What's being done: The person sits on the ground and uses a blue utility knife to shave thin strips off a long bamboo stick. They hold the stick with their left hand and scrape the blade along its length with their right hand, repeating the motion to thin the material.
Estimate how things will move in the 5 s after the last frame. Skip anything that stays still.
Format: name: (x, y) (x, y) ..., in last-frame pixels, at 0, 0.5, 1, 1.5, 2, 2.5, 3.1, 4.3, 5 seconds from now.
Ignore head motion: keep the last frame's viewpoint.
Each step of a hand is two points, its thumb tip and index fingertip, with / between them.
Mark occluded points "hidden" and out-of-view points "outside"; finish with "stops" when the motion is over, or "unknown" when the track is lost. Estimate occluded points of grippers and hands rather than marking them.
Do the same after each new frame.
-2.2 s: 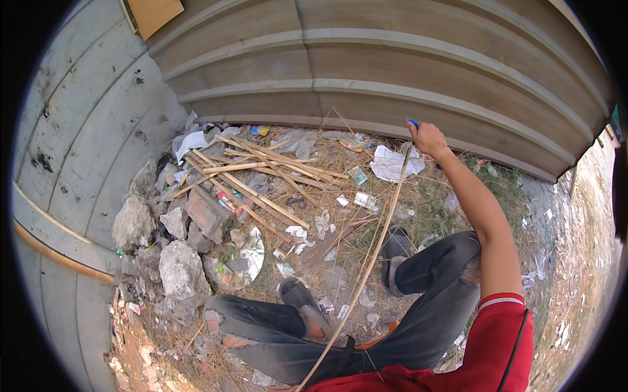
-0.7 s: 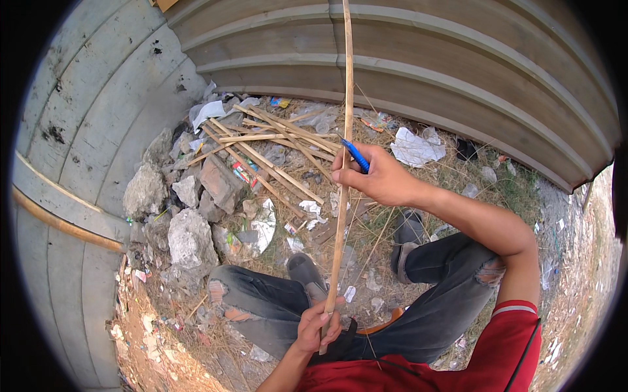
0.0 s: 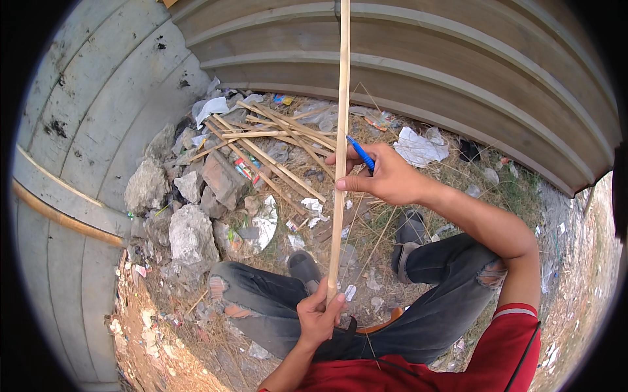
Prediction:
long bamboo stick: (341, 157) (341, 154) (343, 153) (340, 158) (297, 158) (335, 171) (363, 197) (363, 192) (341, 156)
blue utility knife: (362, 155) (365, 149) (369, 148) (369, 150) (326, 234) (350, 155) (392, 107) (412, 95) (349, 170)
left hand: (341, 297)/(332, 273) (341, 291)/(334, 266) (338, 292)/(343, 273) (329, 291)/(345, 274) (306, 266)/(319, 249) (323, 282)/(338, 268) (326, 318)/(340, 307) (319, 337)/(320, 321) (340, 283)/(330, 265)
right hand: (338, 187)/(329, 165) (343, 178)/(328, 151) (346, 180)/(330, 153) (345, 174)/(335, 161) (324, 250)/(335, 231) (337, 167)/(354, 168) (383, 108)/(395, 121) (391, 94)/(392, 104) (328, 194)/(347, 192)

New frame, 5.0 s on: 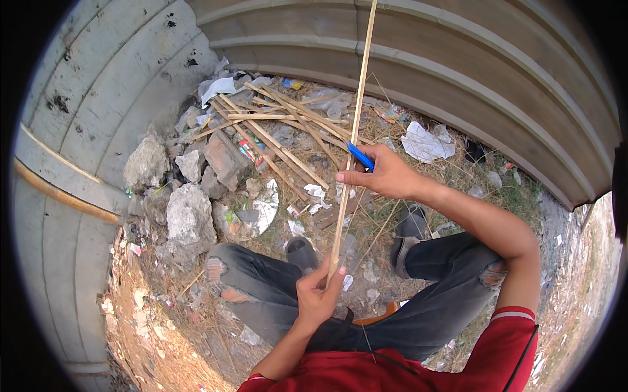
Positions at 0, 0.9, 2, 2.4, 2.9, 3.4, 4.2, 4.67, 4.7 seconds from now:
long bamboo stick: (354, 142) (318, 135) (368, 191) (371, 201) (370, 219) (365, 220) (368, 230) (377, 236) (378, 236)
blue utility knife: (361, 157) (337, 226) (403, 112) (424, 105) (434, 111) (422, 126) (430, 125) (438, 130) (438, 128)
thin bamboo shaving: hidden hidden (380, 232) (380, 232) (380, 232) (335, 249) (277, 268) (343, 173) (347, 167)
left hand: (342, 272)/(333, 253) (329, 249)/(324, 229) (327, 319)/(326, 298) (305, 338)/(305, 320) (297, 347)/(301, 330) (289, 345)/(295, 333) (280, 345)/(285, 336) (279, 348)/(283, 343) (279, 348)/(282, 343)
right hand: (339, 179)/(357, 179) (334, 232)/(344, 224) (397, 114)/(407, 122) (419, 107)/(427, 112) (429, 113)/(440, 117) (419, 131)/(435, 134) (425, 133)/(429, 121) (434, 140)/(439, 138) (434, 138)/(439, 137)

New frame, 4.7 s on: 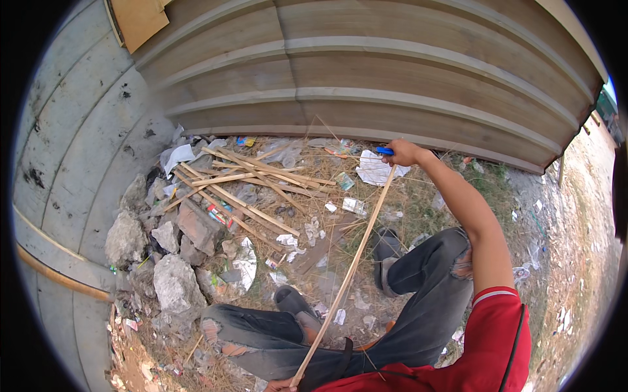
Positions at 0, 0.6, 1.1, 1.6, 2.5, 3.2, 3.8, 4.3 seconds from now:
long bamboo stick: (353, 267) (355, 272) (354, 272) (314, 281) (328, 291) (311, 275) (325, 272) (346, 266)
blue utility knife: (386, 151) (398, 153) (397, 152) (315, 196) (353, 129) (335, 176) (354, 145) (396, 120)
thin bamboo shaving: (299, 216) (335, 128) hidden hidden (251, 123) (367, 141) stops
left hand: (293, 390)/(295, 385) outside/(304, 389) outside/(299, 390) (331, 266)/(315, 247) (334, 267)/(332, 251) (311, 257)/(322, 241) (326, 302)/(325, 288) (347, 377)/(343, 358)
right hand: (384, 162)/(389, 159) (389, 157)/(390, 161) (384, 157)/(386, 162) (307, 211)/(317, 213) (328, 147)/(332, 149) (316, 191)/(323, 195) (334, 154)/(339, 161) (378, 112)/(377, 118)

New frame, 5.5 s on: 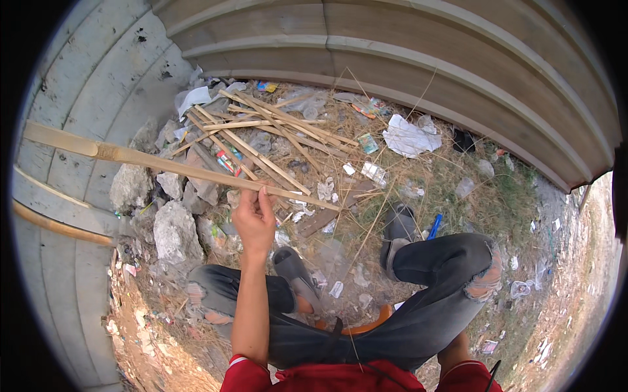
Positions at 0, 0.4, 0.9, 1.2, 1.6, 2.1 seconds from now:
long bamboo stick: (182, 170) (190, 128) (163, 159) (158, 161) (144, 176) (141, 201)
dark long-bladed knife: hidden hidden hidden hidden (496, 238) (356, 218)
left hand: (263, 190)/(263, 183) (274, 189)/(274, 185) (249, 180)/(250, 170) (202, 172)/(201, 161) (181, 188)/(178, 176) (178, 196)/(174, 184)
right hand: (440, 253)/(459, 250) (448, 262)/(465, 261) (453, 265)/(470, 265) (457, 267)/(472, 266) (515, 256)/(518, 258) (383, 219)/(389, 213)

